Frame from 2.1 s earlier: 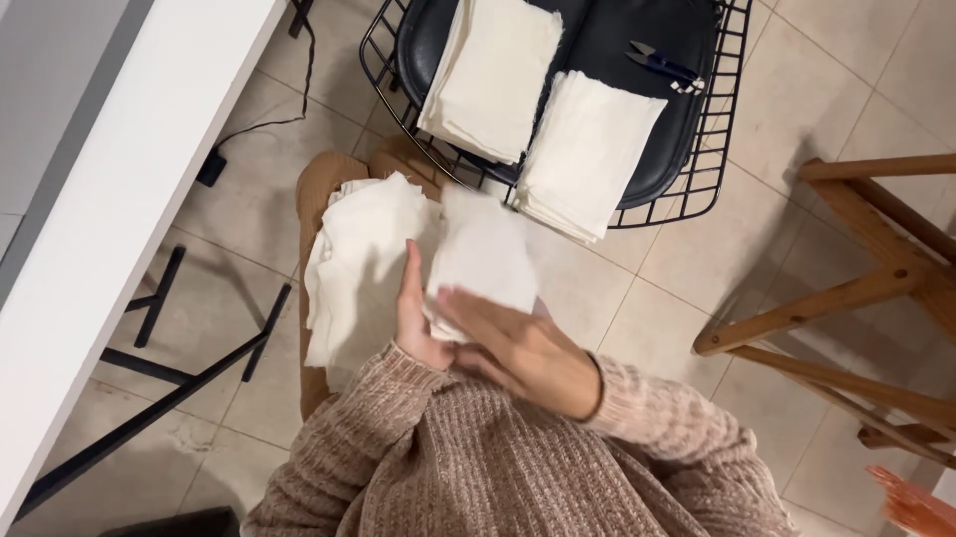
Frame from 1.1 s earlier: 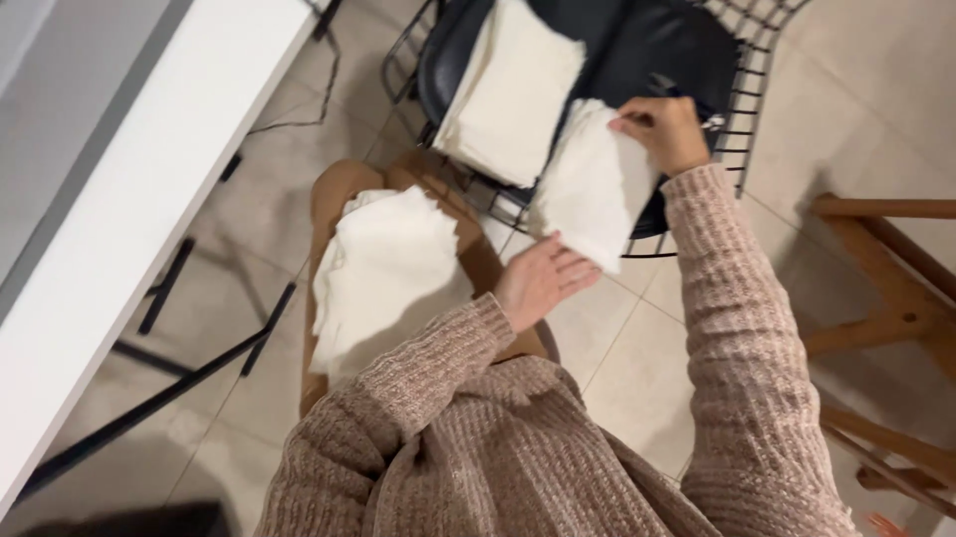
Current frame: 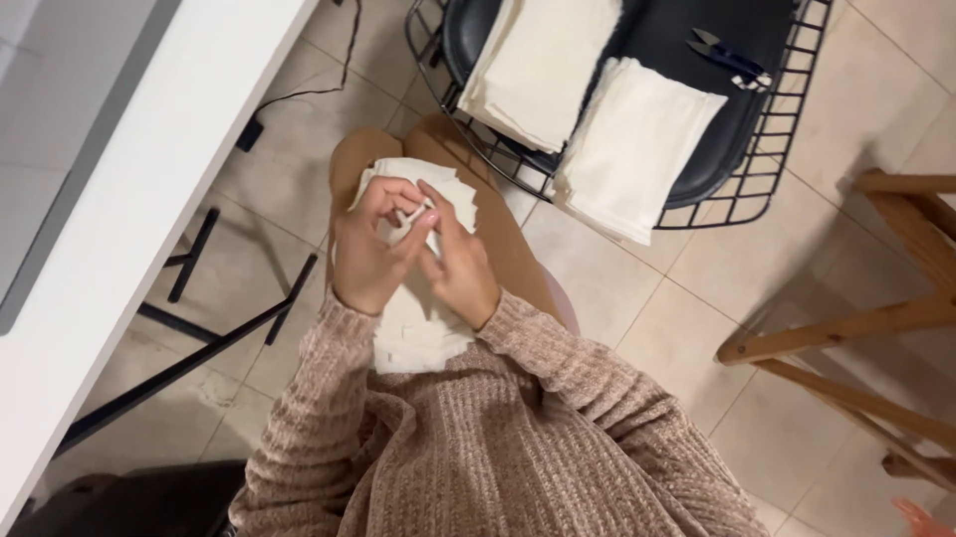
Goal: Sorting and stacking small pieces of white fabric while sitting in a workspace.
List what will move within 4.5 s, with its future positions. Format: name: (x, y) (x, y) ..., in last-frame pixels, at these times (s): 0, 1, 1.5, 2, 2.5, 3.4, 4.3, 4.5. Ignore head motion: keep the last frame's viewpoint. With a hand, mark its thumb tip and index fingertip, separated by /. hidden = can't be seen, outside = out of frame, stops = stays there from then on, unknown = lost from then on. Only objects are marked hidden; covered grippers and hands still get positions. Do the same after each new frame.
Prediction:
white fabric piece: (415, 276) (644, 153) (644, 153) hidden hidden hidden hidden hidden
white fabric piece: hidden (434, 256) (450, 268) (656, 144) (650, 151) stops
white fabric piece: hidden hidden hidden hidden (434, 263) (421, 307) (429, 289) (556, 234)
left hand: (435, 208)/(418, 194) (426, 192)/(420, 180) (449, 222)/(447, 213) (587, 210)/(584, 183) (453, 203)/(456, 192) (428, 284)/(421, 222) (390, 301)/(426, 186) (494, 299)/(504, 257)
right hand: (417, 248)/(423, 186) (725, 108)/(789, 80) (449, 252)/(450, 229) (694, 101)/(697, 80) (714, 83)/(772, 55) (433, 280)/(436, 265) (473, 262)/(472, 251) (647, 177)/(640, 134)

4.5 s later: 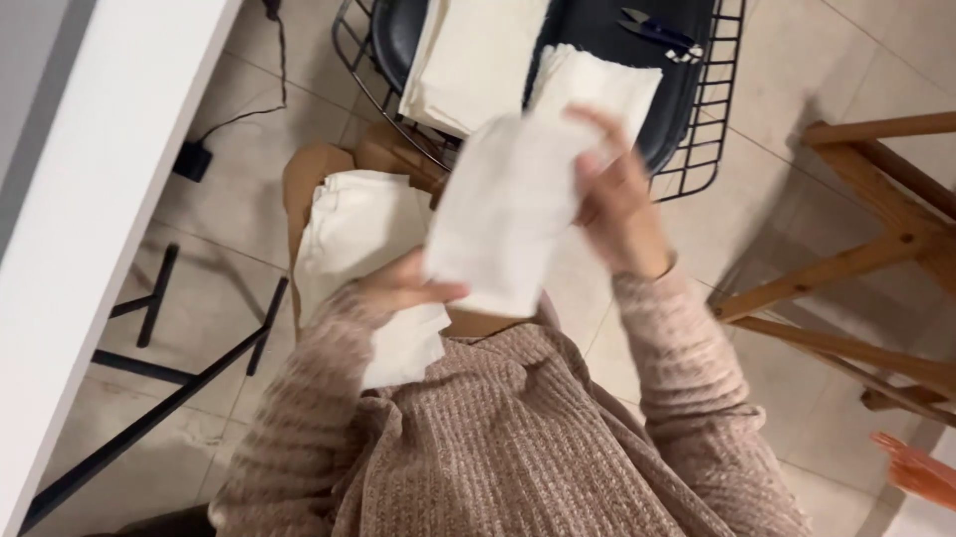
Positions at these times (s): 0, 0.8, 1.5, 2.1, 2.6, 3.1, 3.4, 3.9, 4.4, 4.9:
blue thread snips: (657, 33) (657, 33) (657, 33) (691, 34) (481, 62) (169, 103) (159, 96) stops
stack of white fabric pieces: (472, 57) outside outside outside stops
stack of white fabric pieces: (597, 97) (620, 86) outside (615, 15) stops
white fabric piece: (508, 216) (626, 84) outside outside stops
white fabric piece: hidden hidden hidden hidden (399, 270) (396, 276) (384, 274) (483, 199) (553, 126) (560, 119)
left hand: (462, 290)/(468, 248) (551, 82)/(571, 49) outside (515, 17)/outside (328, 293)/(322, 259) (357, 245)/(337, 239) (358, 245)/(352, 244) (420, 230)/(397, 234) (454, 105)/(454, 74) (396, 265)/(388, 232)
right hand: (588, 148)/(578, 106) (548, 142)/(569, 90) (572, 15)/outside (696, 63)/(697, 32) (534, 46)/(529, 47) (174, 125)/(124, 125) (341, 229)/(316, 197) (526, 155)/(551, 146) (603, 119)/(609, 101) (494, 196)/(485, 185)

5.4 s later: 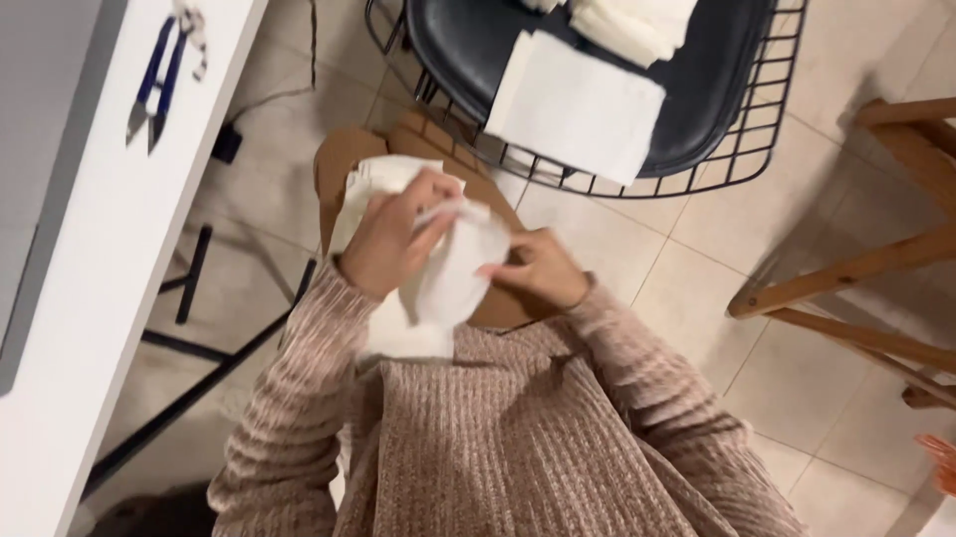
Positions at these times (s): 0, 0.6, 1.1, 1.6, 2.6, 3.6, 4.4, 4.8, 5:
white fabric piece: (460, 265) (582, 130) (583, 102) (583, 102) hidden hidden hidden hidden hidden
white fabric piece: hidden hidden (414, 287) (427, 288) (584, 101) (584, 101) hidden hidden hidden
white fabric piece: hidden hidden hidden hidden (411, 274) (425, 289) (588, 125) (595, 91) (595, 91)
left hand: (452, 214)/(458, 193) (530, 96)/(519, 88) (427, 243)/(426, 222) (443, 253)/(441, 243) (430, 179)/(432, 181) (369, 303)/(386, 313) (539, 95)/(531, 63) (432, 173)/(429, 169) (420, 230)/(419, 202)
right hand: (486, 277)/(485, 257) (630, 105)/(650, 89) (511, 198)/(516, 188) (468, 273)/(471, 218) (660, 123)/(696, 101) (442, 278)/(427, 253) (633, 135)/(644, 117) (634, 136)/(655, 117) (575, 161)/(589, 145)

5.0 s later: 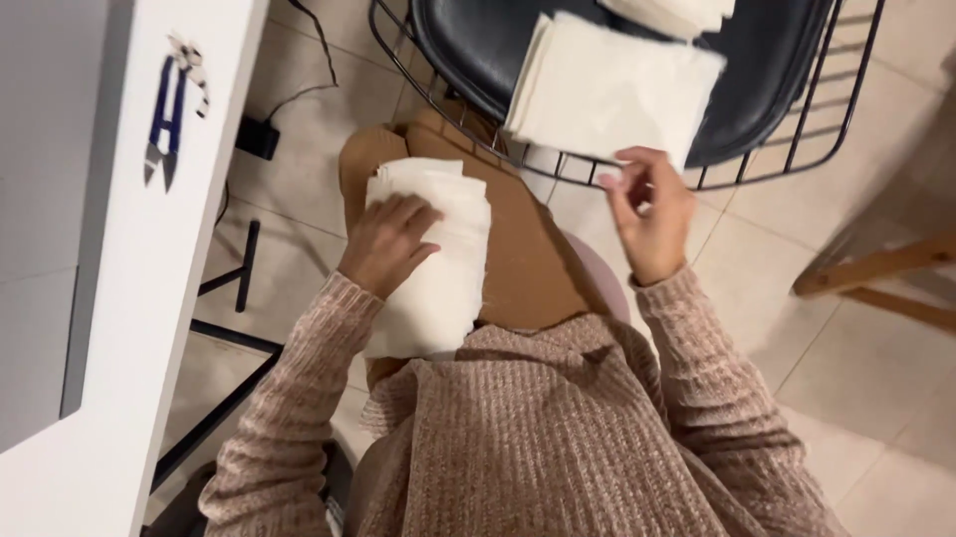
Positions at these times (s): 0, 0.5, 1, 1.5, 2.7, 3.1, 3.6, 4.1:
white fabric piece: (429, 276) (429, 271) (465, 281) (630, 125) (626, 100) (626, 100) hidden hidden
white fabric piece: hidden hidden hidden hidden (433, 276) (488, 261) (642, 115) (623, 97)
left hand: (438, 244)/(435, 215) (457, 284)/(461, 284) (476, 283)/(462, 205) (560, 74)/(552, 48) (444, 225)/(448, 215) (494, 225)/(497, 207) (577, 77)/(572, 78) (441, 220)/(444, 199)
right hand: (603, 170)/(618, 153) (486, 224)/(464, 183) (485, 275)/(493, 252) (677, 129)/(702, 102) (475, 236)/(482, 216) (502, 266)/(505, 246) (692, 129)/(706, 108) (651, 157)/(677, 131)

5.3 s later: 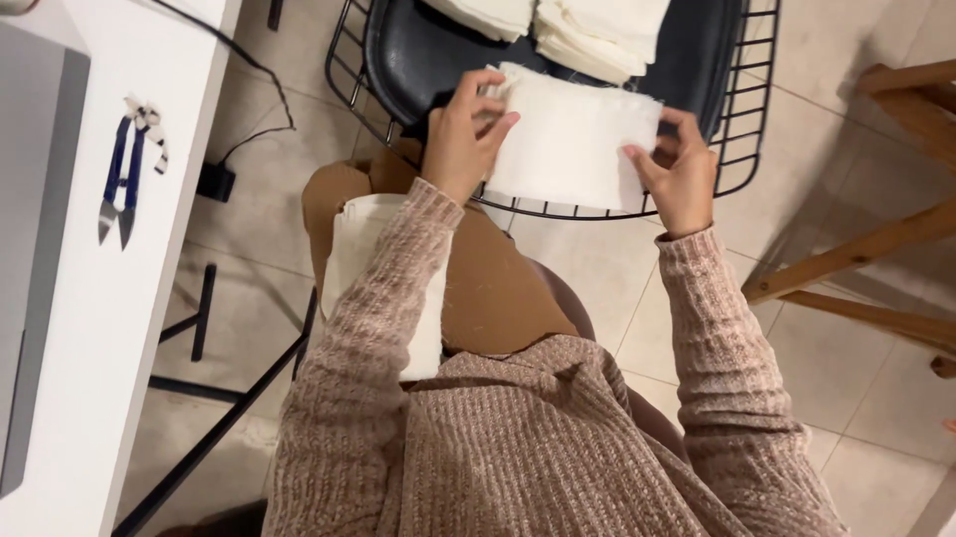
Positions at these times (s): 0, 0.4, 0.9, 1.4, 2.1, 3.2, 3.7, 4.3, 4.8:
white fabric piece: hidden (390, 304) (392, 310) (402, 378) (576, 172) (527, 116) stops
white fabric piece: hidden hidden hidden hidden hidden (406, 291) (400, 306) (378, 267) (472, 293)
left hand: (513, 122)/(503, 79) (411, 258)/(406, 248) (392, 276)/(392, 269) (367, 366)/(376, 398) (509, 121)/(512, 107) (407, 246)/(402, 234) (413, 260)/(406, 226) (331, 244)/(295, 212) (466, 271)/(479, 255)
right hand: (627, 152)/(656, 116) (597, 197)/(619, 170) (485, 253)/(485, 237) (426, 353)/(412, 328) (613, 194)/(630, 169) (465, 198)/(464, 163) (422, 263)/(422, 245) (437, 282)/(442, 275) (475, 293)/(464, 204)

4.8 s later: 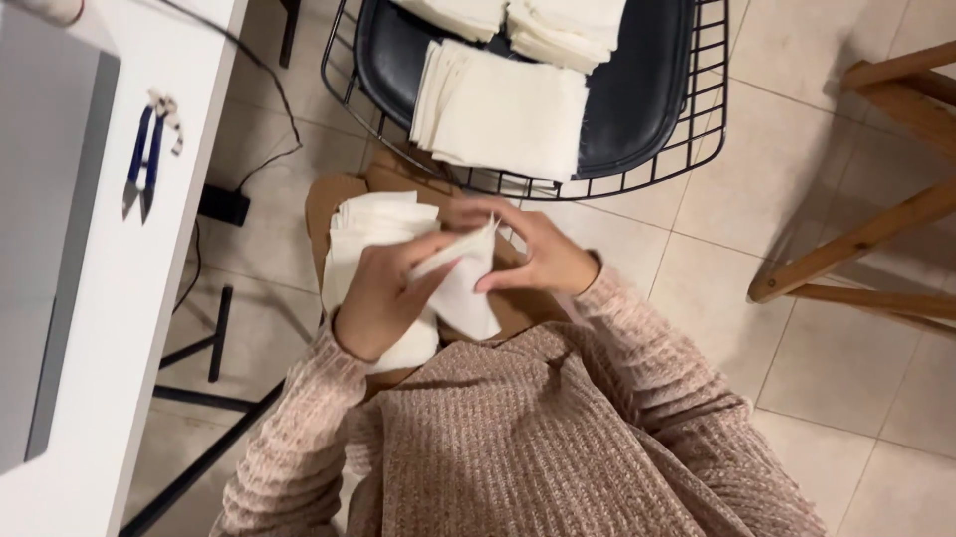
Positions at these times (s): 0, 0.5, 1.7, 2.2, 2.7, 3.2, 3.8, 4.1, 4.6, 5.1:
white fabric piece: (460, 280) (525, 118) (520, 107) hidden hidden hidden hidden hidden hidden hidden
white fabric piece: hidden (425, 286) (483, 208) (523, 116) (481, 97) stops
white fabric piece: hidden hidden (413, 286) (413, 286) (411, 287) (404, 280) (396, 291) (394, 280) (399, 265) (392, 298)
left hand: (456, 262)/(469, 247) (473, 115)/(468, 77) (444, 135)/(432, 104) (448, 92)/(443, 45) (421, 244)/(421, 223) (415, 304)/(415, 300) (407, 236)/(406, 234) (401, 227)/(406, 225) (377, 271)/(401, 294) (386, 267)/(386, 237)
right hand: (469, 287)/(454, 201) (575, 123)/(583, 89) (522, 216)/(512, 191) (489, 177)/(484, 125) (412, 100)/(413, 80) (441, 214)/(439, 199) (420, 211)/(411, 190) (426, 263)/(423, 235) (455, 288)/(473, 195) (415, 310)/(412, 279)

